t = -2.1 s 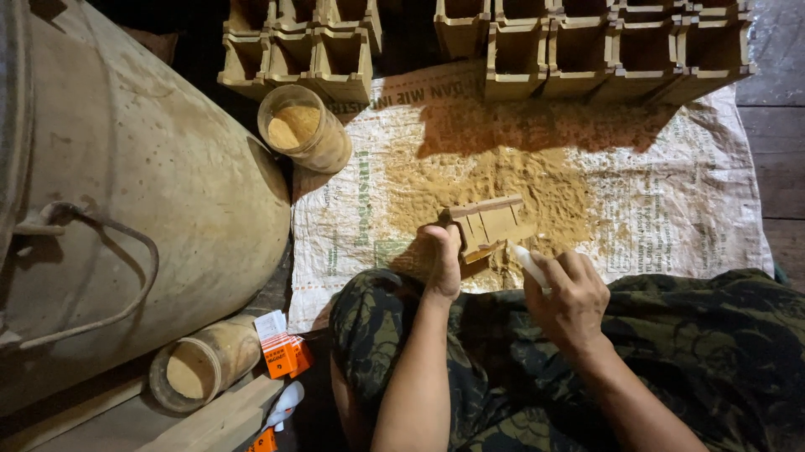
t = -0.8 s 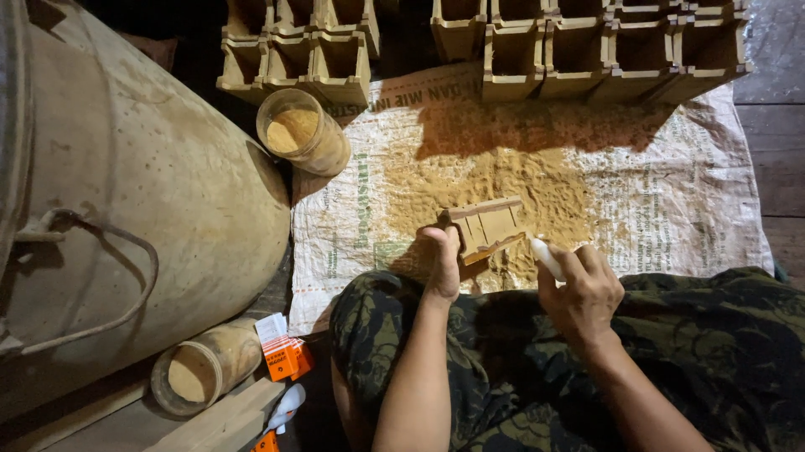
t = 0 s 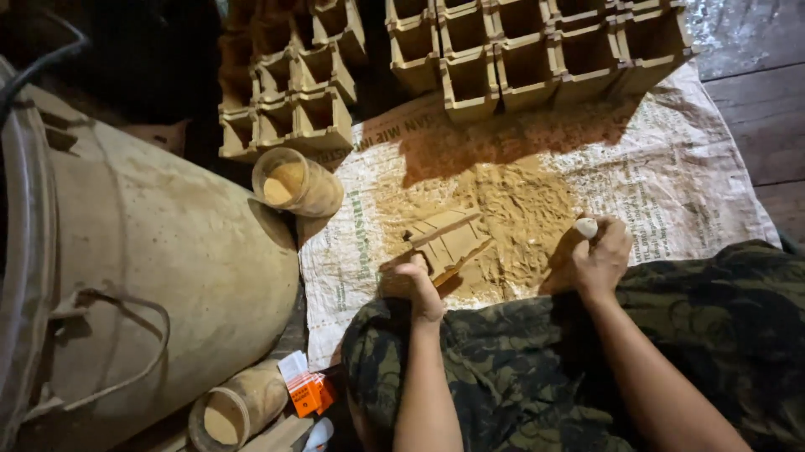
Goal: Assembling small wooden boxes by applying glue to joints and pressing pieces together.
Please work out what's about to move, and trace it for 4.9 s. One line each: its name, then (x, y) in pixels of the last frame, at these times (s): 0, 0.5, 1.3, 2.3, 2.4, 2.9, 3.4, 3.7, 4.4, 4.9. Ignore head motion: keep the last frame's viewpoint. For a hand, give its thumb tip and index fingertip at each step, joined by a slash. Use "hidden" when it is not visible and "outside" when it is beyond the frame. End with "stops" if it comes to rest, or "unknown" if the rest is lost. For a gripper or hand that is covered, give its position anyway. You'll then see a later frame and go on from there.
small grooved wooden box: (449, 241) (439, 240) (456, 247) (470, 263) (476, 266) (483, 263) (406, 243) (419, 238) (451, 240) (466, 246)
left hand: (409, 265)/(439, 274) (417, 257)/(421, 249) (387, 266)/(431, 273) (403, 240)/(451, 256) (407, 254)/(445, 259) (454, 273)/(464, 271) (375, 263)/(374, 254) (382, 248)/(389, 236) (409, 239)/(415, 228) (426, 249)/(435, 236)
right hand: (589, 243)/(601, 228) (607, 251)/(626, 219) (510, 267)/(511, 241) (495, 274)/(504, 263) (505, 264)/(511, 262) (518, 239)/(519, 256) (512, 249)/(511, 234) (480, 245)/(477, 236) (488, 252)/(487, 243) (484, 265)/(496, 246)

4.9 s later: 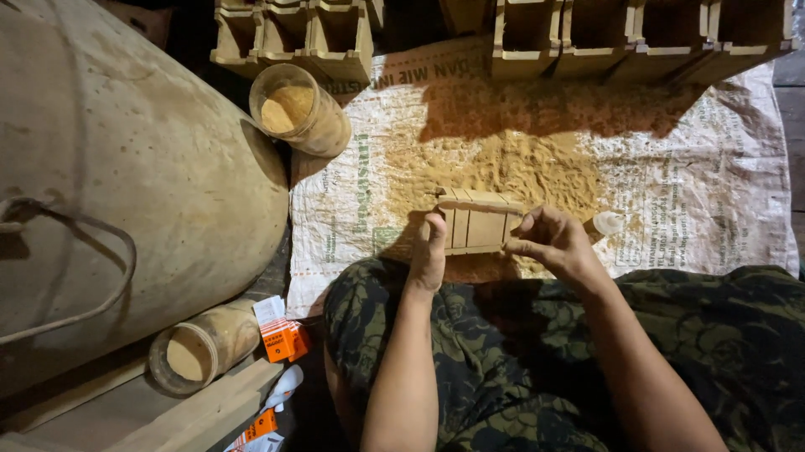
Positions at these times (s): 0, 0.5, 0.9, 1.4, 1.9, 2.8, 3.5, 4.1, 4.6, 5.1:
small grooved wooden box: (479, 222) (478, 225) (481, 226) (481, 226) (480, 227) (458, 213) (474, 220) stops
left hand: (434, 218)/(442, 203) (430, 219)/(440, 209) (432, 215)/(441, 207) (430, 217)/(439, 208) (431, 217)/(442, 206) (403, 216)/(423, 202) (419, 215)/(438, 203) (428, 213)/(437, 204) (419, 218)/(441, 201) (423, 222)/(448, 205)
right hand: (500, 248)/(515, 229) (510, 241)/(522, 227) (502, 255)/(523, 229) (501, 258)/(521, 229) (498, 234)/(524, 220) (511, 229)/(512, 223) (485, 240)/(519, 213) (480, 245)/(510, 211) (501, 236)/(525, 210) (482, 247)/(509, 197)

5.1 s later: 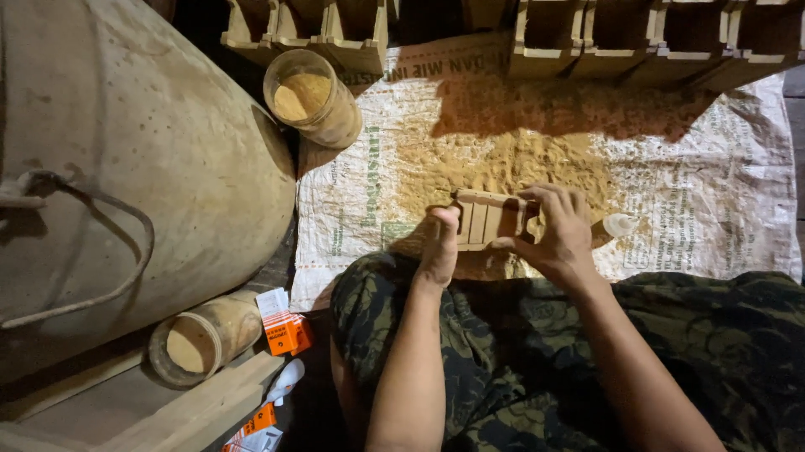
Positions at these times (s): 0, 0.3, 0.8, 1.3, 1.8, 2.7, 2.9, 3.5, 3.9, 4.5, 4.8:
small grooved wooden box: (489, 220) (491, 221) (454, 198) (472, 206) (487, 208) (494, 214) (497, 217) (498, 219) (488, 211) (493, 216) (493, 218)
left hand: (434, 217)/(457, 202) (439, 219)/(463, 202) (399, 209)/(415, 195) (414, 212)/(439, 194) (431, 212)/(468, 209) (429, 216)/(462, 201) (451, 212)/(485, 223) (441, 209)/(472, 221) (417, 217)/(451, 197) (428, 215)/(458, 201) (434, 217)/(463, 200)
right hand: (495, 244)/(524, 195) (497, 220)/(519, 192) (537, 220)/(539, 210) (531, 218)/(535, 224) (472, 237)/(473, 230) (495, 236)/(514, 188) (481, 252)/(505, 186) (532, 203)/(534, 189) (522, 251)/(529, 243) (503, 239)/(529, 220) (497, 234)/(531, 201)

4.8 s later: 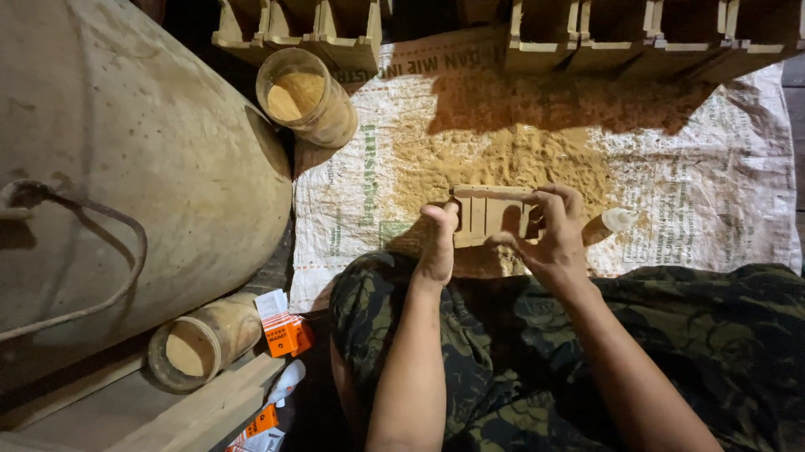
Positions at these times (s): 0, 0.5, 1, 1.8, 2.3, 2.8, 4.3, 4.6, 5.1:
small grooved wooden box: (491, 215) (454, 196) (477, 206) (489, 217) (463, 198) (474, 205) (479, 208) stops
left hand: (431, 214)/(460, 197) (398, 214)/(420, 186) (418, 213)/(445, 192) (432, 218)/(459, 198) (412, 205)/(448, 211) (416, 212)/(443, 195) (411, 212)/(443, 192) (411, 210)/(444, 187) (415, 209)/(449, 196)
right hand: (494, 231)/(528, 196) (511, 254)/(508, 229) (526, 221)/(531, 223) (488, 237)/(518, 198) (511, 240)/(504, 221) (528, 222)/(533, 223) (531, 226)/(532, 213) (510, 249)/(506, 246) (511, 224)/(519, 226)

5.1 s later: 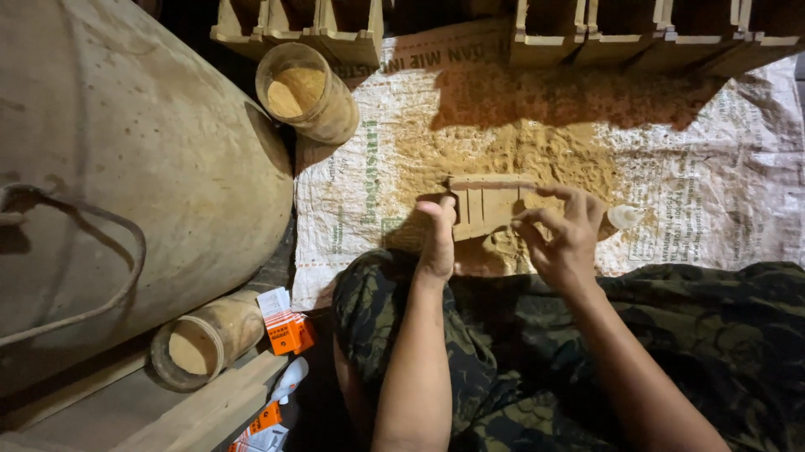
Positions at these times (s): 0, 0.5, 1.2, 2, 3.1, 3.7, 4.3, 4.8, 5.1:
left hand: (419, 205)/(454, 192) (438, 202)/(480, 177) (452, 205)/(476, 196) (421, 217)/(459, 194) (418, 216)/(453, 195) (420, 216)/(454, 195) (414, 215)/(447, 193) (425, 216)/(457, 193) (440, 206)/(468, 188)
right hand: (516, 221)/(525, 224) (486, 208)/(494, 212) (540, 192)/(553, 185) (538, 214)/(556, 198) (532, 228)/(541, 220) (521, 242)/(544, 205) (527, 241)/(535, 229) (504, 238)/(530, 216) (510, 222)/(556, 194)

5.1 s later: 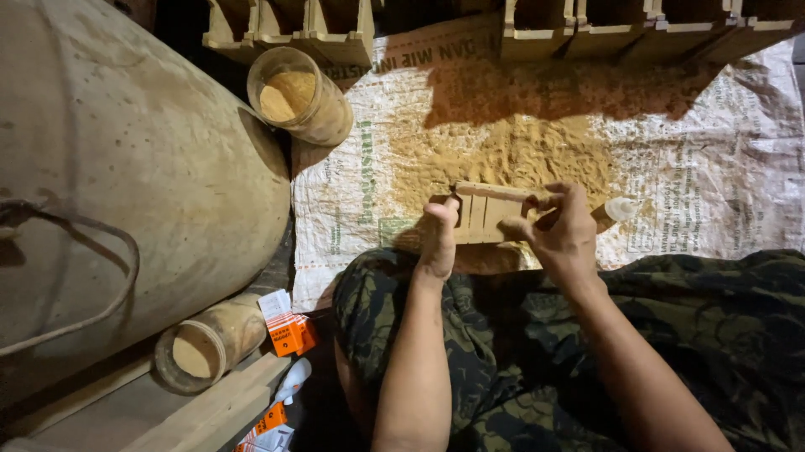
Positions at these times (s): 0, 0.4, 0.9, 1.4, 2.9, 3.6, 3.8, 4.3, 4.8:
small white glue bottle: (619, 208) (619, 208) (619, 208) hidden (512, 250) (500, 255) stops
left hand: (436, 206)/(464, 187) (446, 201)/(476, 180) (434, 201)/(473, 178) (434, 208)/(475, 191) (415, 209)/(463, 197) stops
right hand: (505, 220)/(550, 190) (526, 201)/(547, 184) (486, 241)/(505, 193) (599, 202)/(607, 194) (510, 261)/(517, 238) (505, 258)/(502, 246) stops

